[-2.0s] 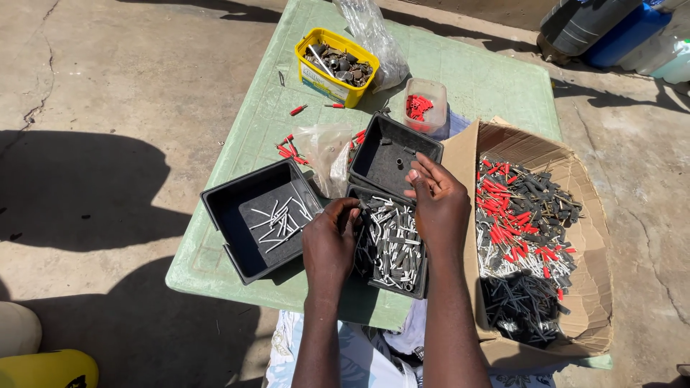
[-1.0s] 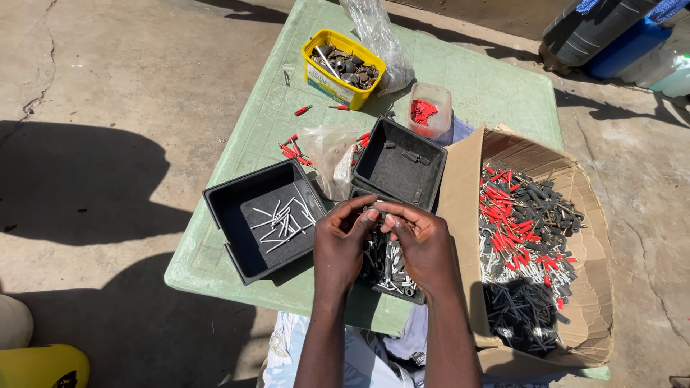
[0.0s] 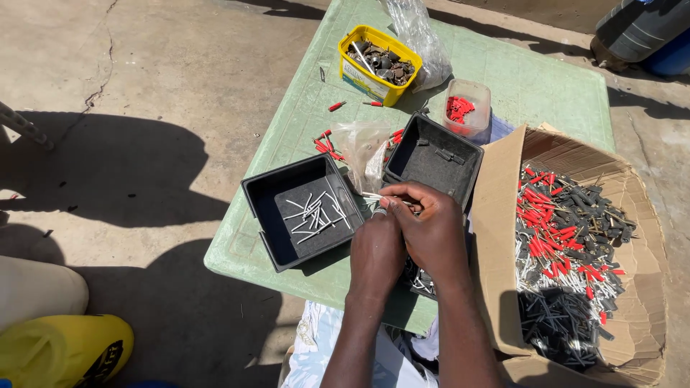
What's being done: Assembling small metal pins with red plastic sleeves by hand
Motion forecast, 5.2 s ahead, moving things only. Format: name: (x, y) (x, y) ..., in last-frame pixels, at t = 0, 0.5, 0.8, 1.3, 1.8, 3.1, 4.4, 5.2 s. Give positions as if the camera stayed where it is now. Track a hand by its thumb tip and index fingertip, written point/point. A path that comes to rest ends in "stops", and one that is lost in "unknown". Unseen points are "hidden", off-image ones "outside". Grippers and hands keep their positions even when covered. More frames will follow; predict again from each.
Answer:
black plastic sleeve: (401, 214) (413, 214) (443, 198) hidden hidden hidden hidden hidden
black plastic sleeve with pins: hidden hidden hidden hidden (439, 196) (412, 215) (412, 216) hidden
left hand: (398, 231)/(398, 228) (403, 205)/(401, 207) (403, 201)/(404, 191) (389, 199)/(394, 192) (403, 201)/(403, 189) (407, 215)/(410, 210) (405, 215)/(413, 210) (387, 207)/(392, 199)
right hand: (385, 198)/(380, 191) (423, 218)/(427, 198) (438, 199)/(441, 191) (421, 216)/(414, 201) (438, 197)/(439, 192) (418, 216)/(417, 211) (411, 224)/(410, 208) (403, 236)/(407, 219)

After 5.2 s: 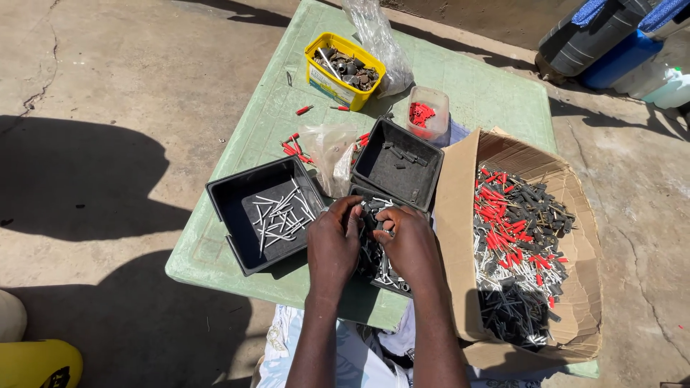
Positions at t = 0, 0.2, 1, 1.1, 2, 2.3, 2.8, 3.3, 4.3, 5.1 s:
black plastic sleeve: (381, 225) (386, 226) (399, 224) (413, 223) (413, 206) hidden hidden hidden hidden hidden
black plastic sleeve with pins: hidden hidden hidden hidden hidden hidden (378, 224) (381, 221) (355, 193) hidden
left hand: (358, 207)/(362, 199) (358, 210)/(362, 201) (368, 214)/(372, 214) (359, 211)/(364, 212) (319, 201)/(319, 203) (323, 202)/(324, 202) (352, 206)/(355, 203) (372, 214)/(374, 190) (381, 221)/(382, 220) (369, 204)/(372, 203)
right hand: (374, 235)/(377, 218) (389, 231)/(387, 216) (408, 225)/(408, 215) (416, 222)/(418, 212) (415, 203)/(412, 203) (439, 198)/(431, 192) (374, 229)/(378, 228) (389, 230)/(389, 223) (365, 197)/(364, 189) (416, 186)/(435, 167)

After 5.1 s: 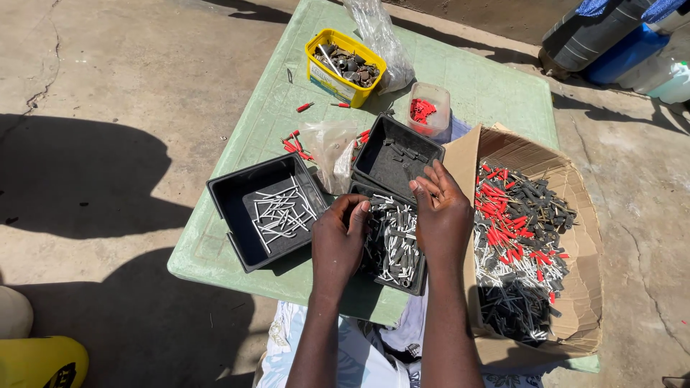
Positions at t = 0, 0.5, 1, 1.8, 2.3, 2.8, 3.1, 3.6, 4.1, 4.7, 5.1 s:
black plastic sleeve with pins: hidden hidden (384, 220) (385, 223) (359, 216) (366, 205) (378, 225) (415, 191) hidden hidden hidden
black plastic sleeve with pins: hidden hidden hidden hidden hidden hidden hidden hidden (387, 243) (390, 220) (392, 222)
left hand: (366, 201)/(369, 200) (342, 197)/(350, 197) (386, 216)/(383, 205) (378, 214)/(380, 214) (356, 205)/(359, 207) (362, 208)/(358, 207) (372, 214)/(371, 218) (345, 204)/(353, 202) (346, 203)/(356, 204) (388, 228)/(390, 214) (386, 223)/(390, 216)
right hand: (413, 183)/(432, 164) (398, 232)/(393, 227) (390, 226)/(384, 220) (390, 227)/(394, 221) (403, 216)/(412, 210) (375, 196)/(371, 189) (385, 231)/(382, 221) (415, 190)/(412, 184) (380, 249)/(382, 239) (396, 216)/(401, 216) (400, 220)/(402, 213)

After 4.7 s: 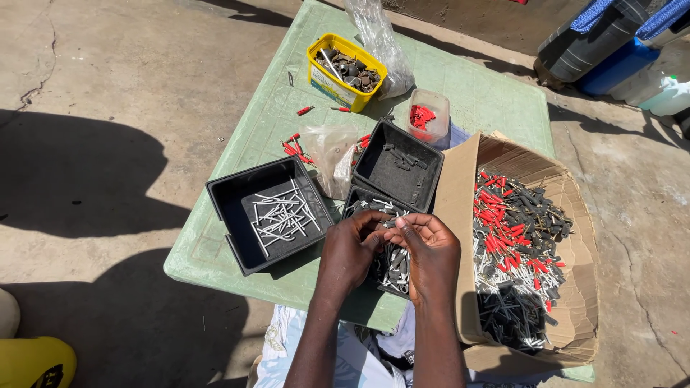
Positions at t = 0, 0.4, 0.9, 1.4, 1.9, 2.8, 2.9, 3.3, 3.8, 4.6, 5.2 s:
black plastic sleeve with pins: (391, 223) (393, 225) (364, 221) (368, 205) (410, 199) hidden hidden hidden hidden hidden hidden
black plastic sleeve with pins: hidden hidden hidden hidden hidden hidden hidden (384, 221) (381, 223) (388, 217) (376, 205)
left hand: (389, 231)/(391, 217) (387, 226)/(391, 220) (365, 217)/(365, 212) (365, 219)/(367, 214) (358, 222)/(366, 210) (359, 213)/(365, 208) (363, 214)/(367, 209) (384, 221)/(385, 208) (377, 215)/(376, 214) (379, 220)/(379, 223) (365, 210)/(367, 207)
right hand: (397, 220)/(402, 219) (401, 224)/(403, 217) (420, 227)/(422, 221) (372, 194)/(365, 183) (406, 203)/(410, 194) (395, 230)/(401, 226) (394, 231)/(399, 229) (389, 229)/(389, 223) (378, 233)/(384, 225) (393, 216)/(401, 207) (385, 197)/(384, 190)

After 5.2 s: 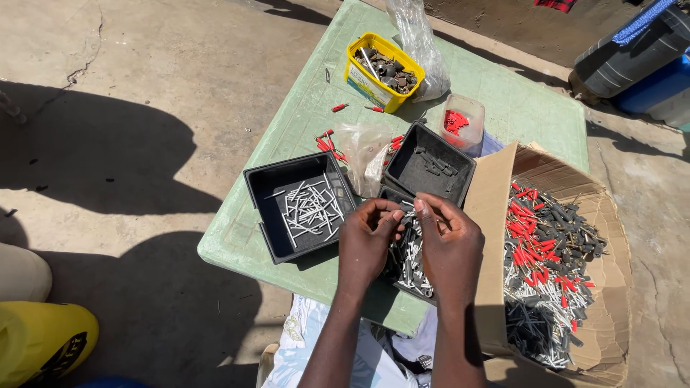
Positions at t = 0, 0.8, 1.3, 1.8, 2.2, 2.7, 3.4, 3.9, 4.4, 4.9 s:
black plastic sleeve: hidden hidden hidden hidden (419, 220) (420, 230) (445, 232) (428, 236) hidden hidden
left hand: (399, 212)/(401, 210) (400, 212)/(405, 219) (399, 209)/(404, 216) (402, 210)/(408, 218) (421, 223)/(420, 205) (412, 220)/(416, 219) (356, 199)/(353, 187) (403, 210)/(407, 202) (386, 203)/(392, 198) (402, 210)/(405, 205)
right hand: (421, 201)/(420, 194) (464, 220)/(477, 199) (426, 231)/(439, 228) (439, 234)/(443, 230) (423, 231)/(422, 221) (427, 235)/(428, 225) (452, 236)/(451, 226) (428, 241)/(426, 232) (463, 235)/(460, 224) (420, 272)/(431, 251)

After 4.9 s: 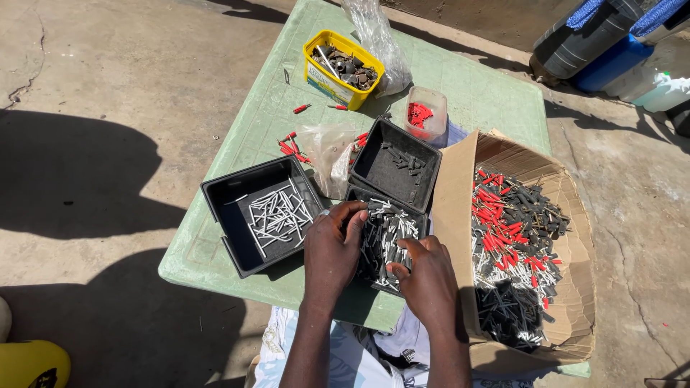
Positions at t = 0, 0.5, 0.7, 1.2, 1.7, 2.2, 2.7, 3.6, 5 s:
black plastic sleeve: hidden (403, 235) (402, 230) (411, 231) (432, 230) (409, 210) hidden hidden hidden
white metal pins: hidden hidden hidden (398, 231) (345, 201) hidden hidden hidden hidden
black plastic sleeve with pins: hidden hidden hidden hidden hidden hidden hidden (383, 226) (391, 238)
left hand: (363, 209)/(366, 203) (395, 238)/(396, 218) (395, 234)/(400, 224) (388, 227)/(392, 226) (336, 206)/(337, 208) (308, 197)/(311, 192) (329, 197)/(336, 193) (384, 226)/(387, 219) (385, 232)/(388, 230)
right hand: (391, 267)/(400, 245) (406, 233)/(414, 229) (408, 228)/(415, 224) (421, 230)/(430, 228) (439, 232)/(445, 228) (415, 212)/(420, 206) (402, 227)/(404, 214) (388, 236)/(384, 229) (398, 243)/(399, 235)

